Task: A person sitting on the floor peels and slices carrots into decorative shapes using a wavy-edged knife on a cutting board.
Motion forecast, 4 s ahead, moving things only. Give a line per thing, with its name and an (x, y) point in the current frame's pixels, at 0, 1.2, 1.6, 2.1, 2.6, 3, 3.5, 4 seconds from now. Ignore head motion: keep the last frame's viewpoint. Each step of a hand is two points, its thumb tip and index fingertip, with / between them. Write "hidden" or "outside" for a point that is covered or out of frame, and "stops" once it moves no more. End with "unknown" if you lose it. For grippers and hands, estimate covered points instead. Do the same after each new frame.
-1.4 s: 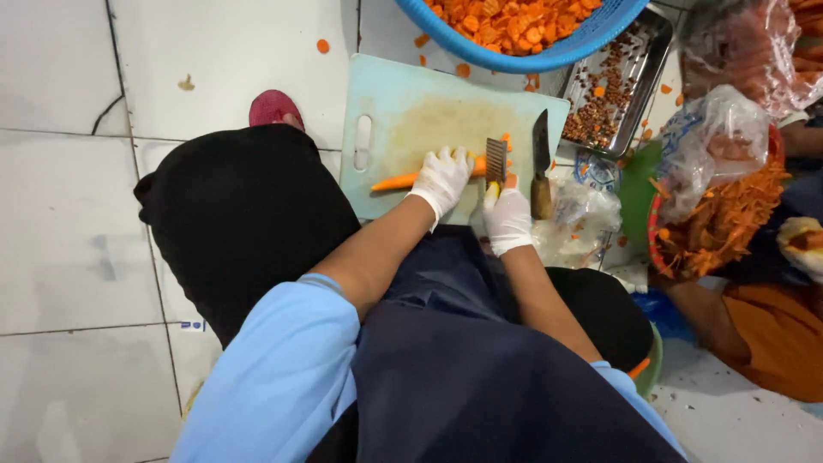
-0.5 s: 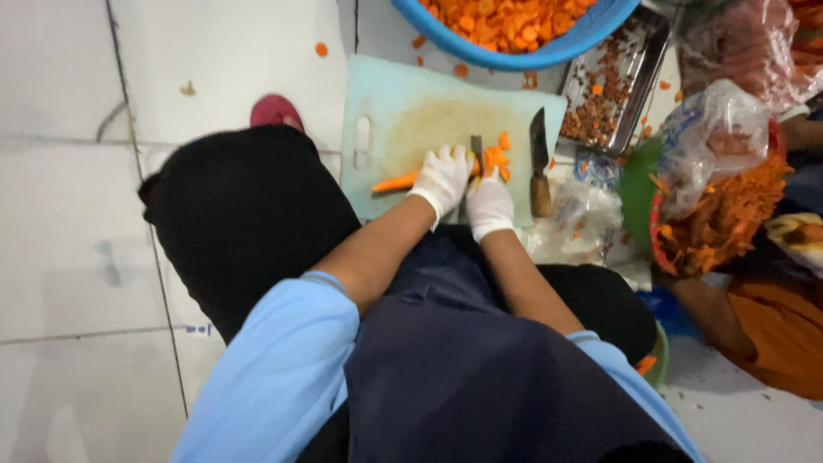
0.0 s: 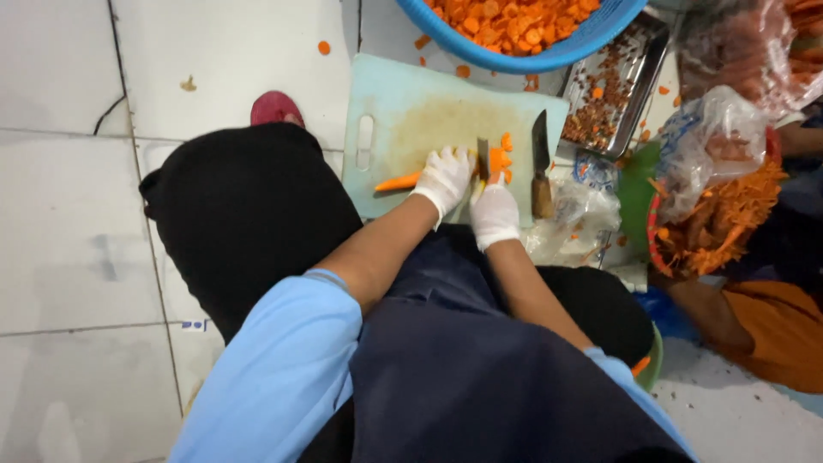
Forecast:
peeled carrot: (419, 179) (459, 169) stops
wavy-edged crinkle cutter: (482, 161) (486, 157) (501, 156) stops
left hand: (477, 150)/(466, 156) (455, 149)/(444, 153) (444, 157)/(440, 159) stops
right hand: (480, 181)/(489, 190) (484, 176)/(503, 168) (496, 173)/(505, 181) (497, 177)/(506, 194) (501, 177)/(511, 173) (493, 174)/(503, 185) (494, 178)/(503, 194) (494, 171)/(502, 188)

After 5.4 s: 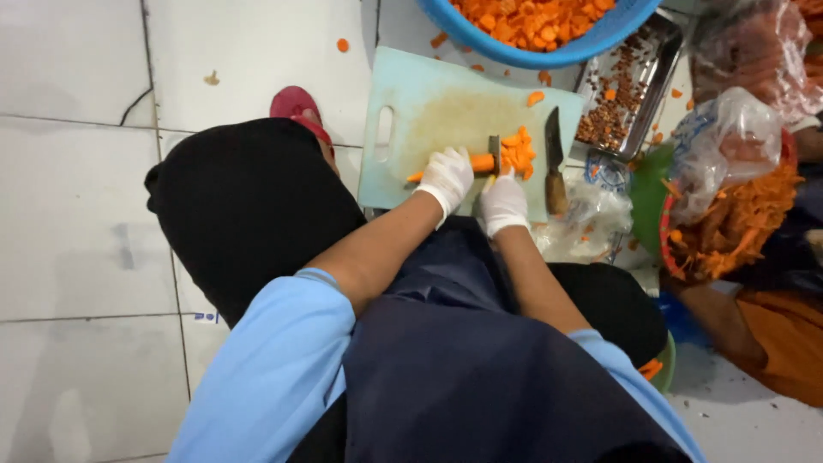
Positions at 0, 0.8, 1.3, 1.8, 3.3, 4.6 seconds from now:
right hand: (491, 176)/(500, 187) (494, 178)/(509, 179) (483, 176)/(499, 175) (485, 177)/(499, 179) (484, 173)/(493, 184) (489, 178)/(508, 172)

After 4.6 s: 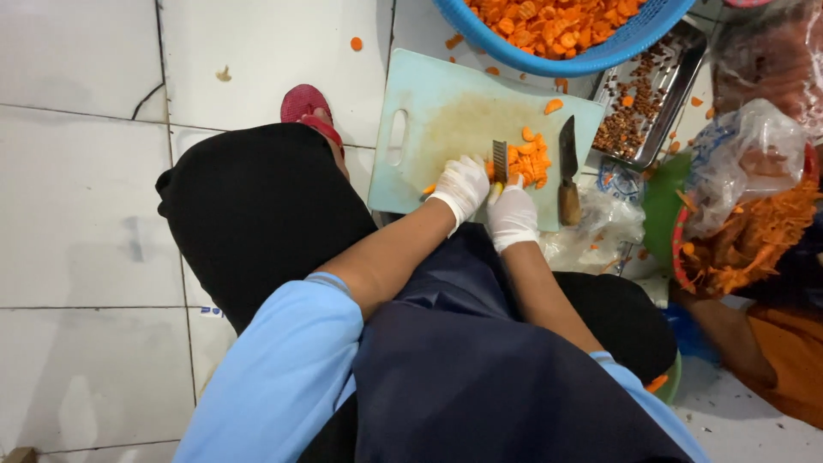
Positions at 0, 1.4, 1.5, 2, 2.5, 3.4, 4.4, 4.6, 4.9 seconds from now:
left hand: (479, 162)/(476, 163) (475, 163)/(473, 168) (474, 163)/(472, 168) (458, 159)/(456, 163) (464, 162)/(464, 165) stops

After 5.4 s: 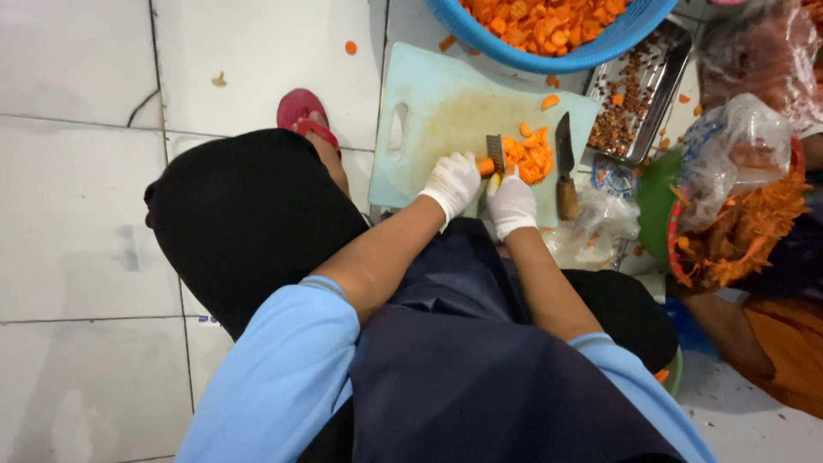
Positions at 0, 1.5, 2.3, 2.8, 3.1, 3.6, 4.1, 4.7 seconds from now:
left hand: (468, 158)/(468, 161) (470, 157)/(469, 161) (468, 161)/(467, 164) (469, 162)/(463, 167) (457, 168)/(456, 173) (460, 170)/(459, 174) (461, 167)/(457, 170) (463, 164)/(459, 166)
right hand: (496, 175)/(513, 168) (491, 181)/(507, 174) (482, 188)/(497, 183) (481, 183)/(502, 166) (492, 178)/(510, 169) (506, 183)/(520, 183) (499, 176)/(515, 170) (501, 181)/(516, 177)

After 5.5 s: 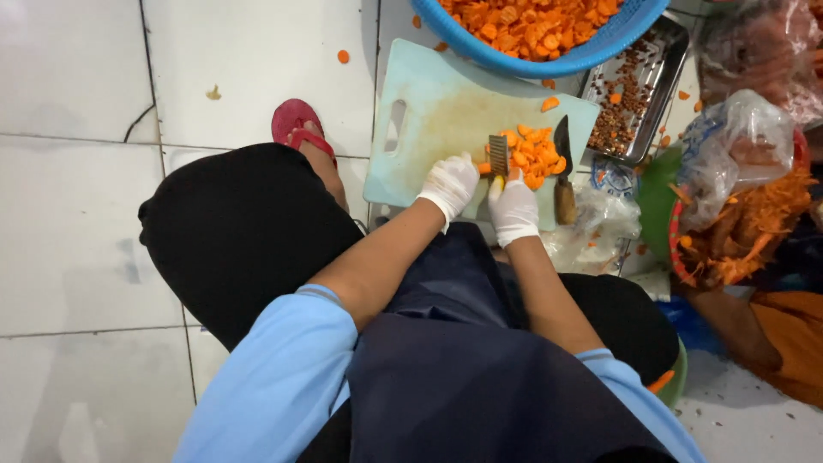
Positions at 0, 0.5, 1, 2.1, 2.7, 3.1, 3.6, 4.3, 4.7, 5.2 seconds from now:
wavy-edged crinkle cutter: (498, 157) (492, 158) (486, 157) (488, 156) (483, 160) (478, 158) (492, 160) (484, 156) (481, 156) (474, 157)
right hand: (497, 180)/(514, 173) (493, 179)/(510, 171) (489, 177)/(504, 170) (490, 177)/(502, 172) (486, 181)/(500, 173) (483, 180)/(502, 166) (492, 181)/(505, 177) (487, 181)/(502, 167) (482, 179)/(497, 168) (482, 182)/(495, 164)

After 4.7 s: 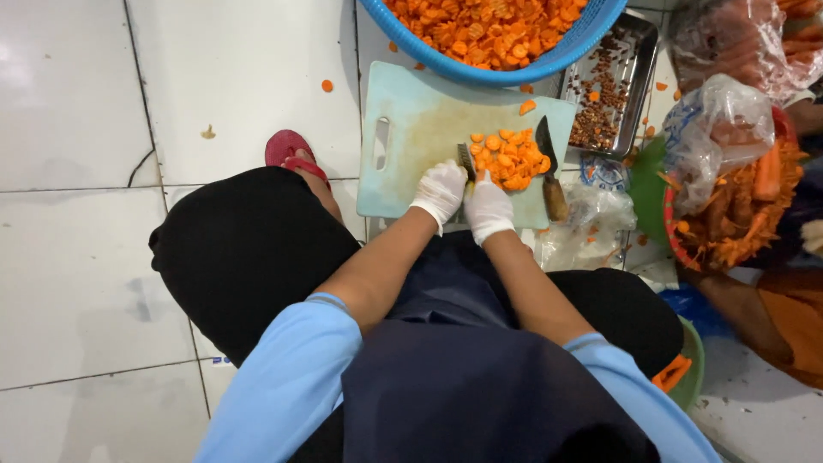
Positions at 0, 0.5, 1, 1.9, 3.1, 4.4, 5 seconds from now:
peeled carrot: hidden hidden (445, 161) (779, 234) hidden hidden hidden
wavy-edged crinkle cutter: (467, 163) (461, 165) (528, 165) (566, 189) (700, 61) (484, 68) (607, 140)
dark knife with wooden handle: (549, 167) (549, 167) (548, 164) hidden (700, 5) outside (600, 92)
light blue cutting board: (460, 147) (460, 147) (460, 147) (460, 147) outside (387, 18) (402, 137)
small pile of carrot slices: (508, 158) (508, 158) (508, 158) (508, 158) outside hidden hidden
left hand: (456, 172)/(456, 180) (451, 172)/(452, 179) (451, 171)/(446, 168) (781, 237)/(786, 182) outside (289, 31)/(297, 61) (290, 184)/(297, 209)
right hand: (470, 184)/(485, 173) (471, 188)/(482, 169) (505, 191)/(515, 190) (560, 203)/(556, 204) (659, 92)/(677, 83) (462, 95)/(482, 77) (579, 158)/(602, 150)

